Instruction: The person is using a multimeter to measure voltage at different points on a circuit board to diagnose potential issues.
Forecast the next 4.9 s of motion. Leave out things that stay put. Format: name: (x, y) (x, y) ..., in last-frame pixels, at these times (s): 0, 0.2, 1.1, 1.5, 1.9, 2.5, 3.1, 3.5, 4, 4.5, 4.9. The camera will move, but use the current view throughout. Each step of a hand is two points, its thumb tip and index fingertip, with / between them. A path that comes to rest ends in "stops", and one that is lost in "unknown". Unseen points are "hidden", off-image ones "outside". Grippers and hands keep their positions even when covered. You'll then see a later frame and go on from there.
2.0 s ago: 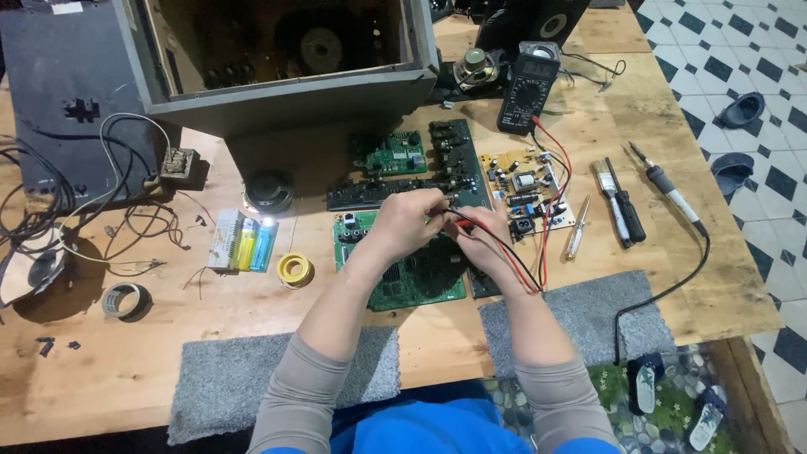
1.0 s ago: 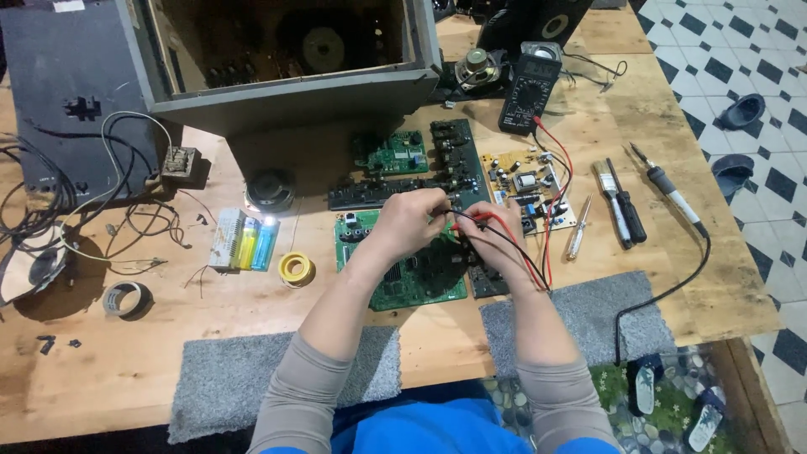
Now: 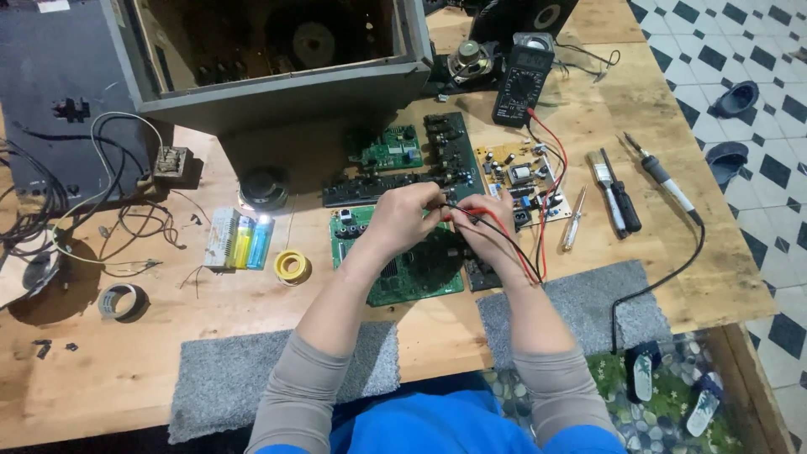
black multimeter probe: (436, 206) (437, 206) (437, 203) (437, 205) (437, 204) (432, 202) (434, 208) (435, 208) (435, 207) (423, 220) (424, 222)

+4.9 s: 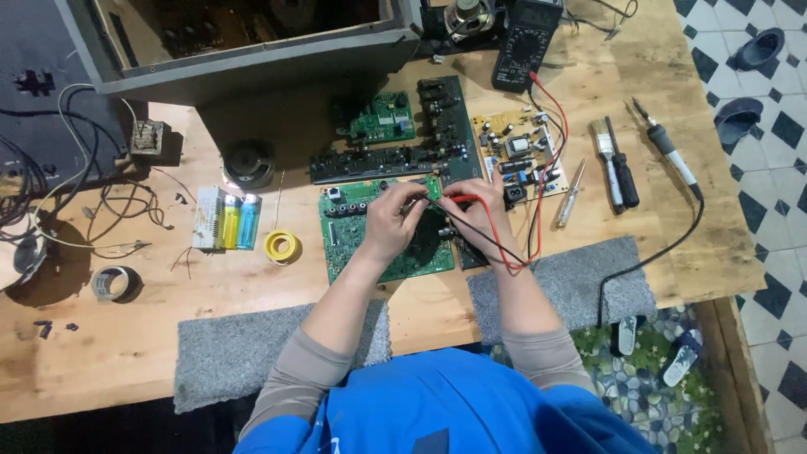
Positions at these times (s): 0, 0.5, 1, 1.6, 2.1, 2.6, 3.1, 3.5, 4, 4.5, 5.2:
red multimeter probe: (455, 199) (453, 200) (451, 200) (453, 200) (448, 204) (450, 202) (447, 200) (444, 199) (471, 187) (456, 200) (431, 195)
black multimeter probe: (415, 199) (414, 199) (413, 200) (412, 199) (408, 198) (407, 198) (406, 197) (404, 195) (391, 188) (385, 189) (388, 201)
left hand: (424, 198)/(425, 189) (424, 198)/(424, 188) (421, 198)/(422, 189) (416, 197)/(419, 192) (416, 196)/(412, 190) (416, 196)/(412, 190) (413, 195)/(412, 190) (409, 191)/(408, 189) (399, 184)/(397, 179) (395, 189)/(393, 181) (397, 196)/(392, 192)
right hand: (439, 199)/(444, 197) (438, 199)/(443, 200) (437, 204)/(443, 200) (439, 203)/(443, 200) (431, 206)/(436, 204) (430, 201)/(435, 201) (429, 200)/(434, 199) (429, 202)/(434, 199) (456, 183)/(456, 183) (456, 186)/(453, 194) (428, 199)/(425, 191)

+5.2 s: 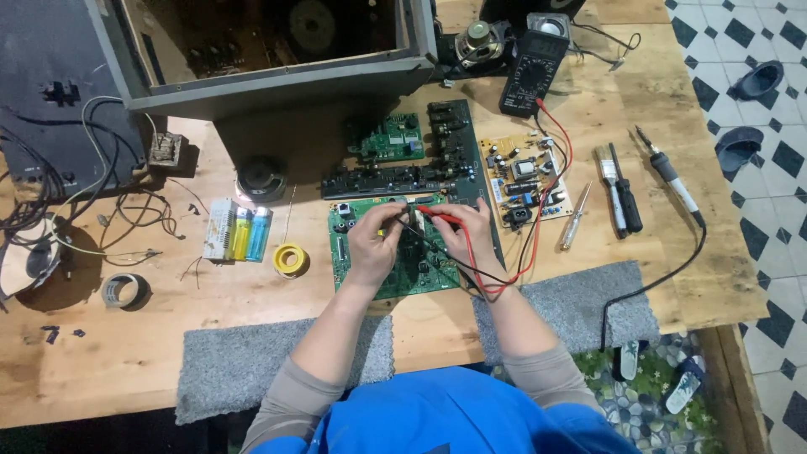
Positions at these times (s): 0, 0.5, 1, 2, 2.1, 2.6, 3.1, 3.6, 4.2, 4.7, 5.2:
red multimeter probe: (438, 214) (438, 225) (411, 216) (403, 217) (401, 219) (402, 220) (402, 225) (394, 227) (387, 231) (385, 233) (376, 237)
black multimeter probe: (396, 219) (376, 223) (361, 217) (353, 212) (345, 208) (352, 213) (356, 213) (351, 212) (347, 212) (346, 211) (339, 211)
left hand: (405, 214)/(400, 211) (387, 218)/(384, 216) (368, 213)/(370, 211) (359, 209)/(357, 206) (350, 209)/(348, 207) (360, 211)/(357, 211) (364, 212)/(361, 211) (356, 212)/(354, 210) (350, 214)/(350, 212) (350, 212)/(348, 210) (344, 214)/(342, 212)
right hand: (434, 218)/(431, 210) (430, 224)/(436, 225) (404, 211)/(407, 213) (397, 215)/(397, 215) (394, 217)/(395, 219) (398, 216)/(399, 221) (395, 217)/(398, 224) (388, 221)/(391, 226) (381, 232)/(381, 228) (376, 236)/(374, 231) (372, 242)/(365, 236)

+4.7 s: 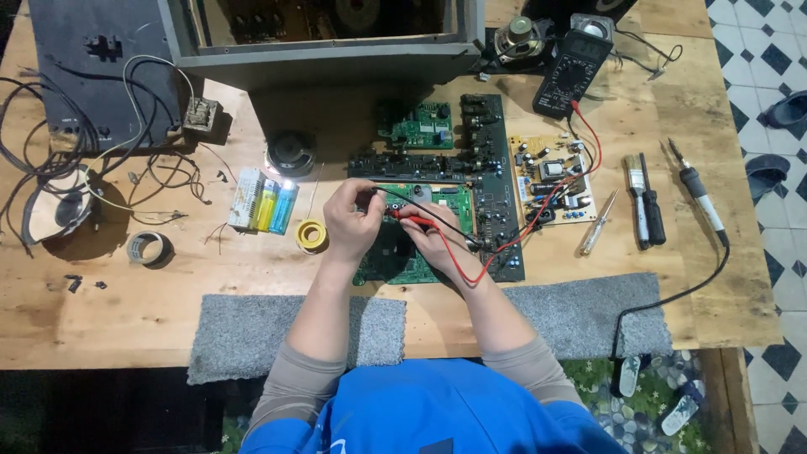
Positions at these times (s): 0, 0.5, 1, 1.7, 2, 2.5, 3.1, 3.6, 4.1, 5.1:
red multimeter probe: (409, 217) (400, 220) (395, 221) (398, 214) (393, 210) (396, 210) (385, 195) (391, 191) (399, 191) (403, 191)
black multimeter probe: (373, 190) (366, 191) (348, 184) (356, 189) (357, 188) (357, 186) (348, 177) (350, 178) (354, 179) (361, 179)
left hand: (377, 192)/(376, 190) (371, 194)/(370, 191) (355, 186)/(352, 187) (358, 183)/(357, 179) (362, 186)/(361, 182) (360, 183)/(358, 180) (352, 176)/(350, 174) (359, 177)/(354, 175) (361, 180)/(359, 178) (370, 181)/(365, 179)
right hand: (400, 219)/(398, 214) (396, 225)/(390, 217) (393, 226)/(384, 217) (393, 217)/(384, 203) (388, 212)/(381, 198) (389, 211)/(382, 202) (376, 188)/(379, 192) (385, 182)/(389, 188) (393, 184)/(397, 188) (398, 182)/(401, 186)

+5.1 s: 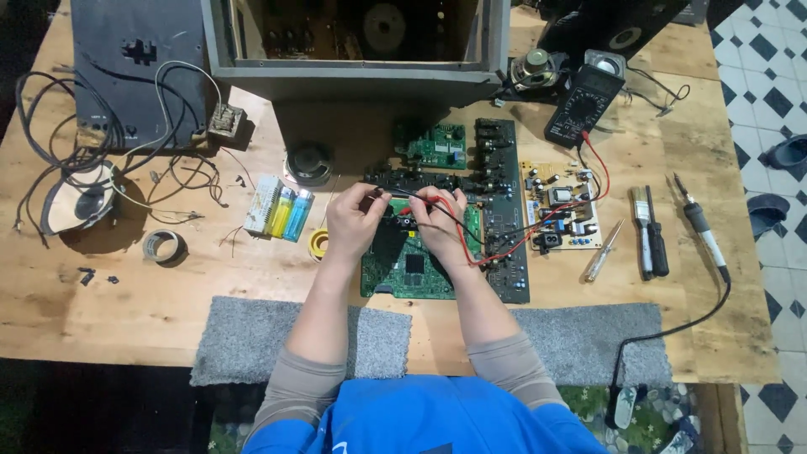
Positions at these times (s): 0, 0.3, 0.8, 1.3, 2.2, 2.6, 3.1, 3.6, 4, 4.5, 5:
red multimeter probe: (416, 207) (419, 207) (418, 206) (424, 205) (423, 206) (427, 206) (427, 206) (430, 204) stops
black multimeter probe: (377, 193) (377, 194) (378, 195) (382, 195) (382, 196) (386, 199) stops
left hand: (386, 196)/(382, 193) (384, 195)/(381, 193) (386, 195)/(384, 193) (390, 197)/(389, 194) (391, 197)/(388, 196) (395, 201)/(394, 199) (397, 203)/(395, 199) stops
right hand: (411, 198)/(414, 202) (412, 197)/(415, 205) (413, 198)/(416, 205) (420, 192)/(423, 203) (418, 195)/(421, 203) (422, 194)/(424, 203) stops

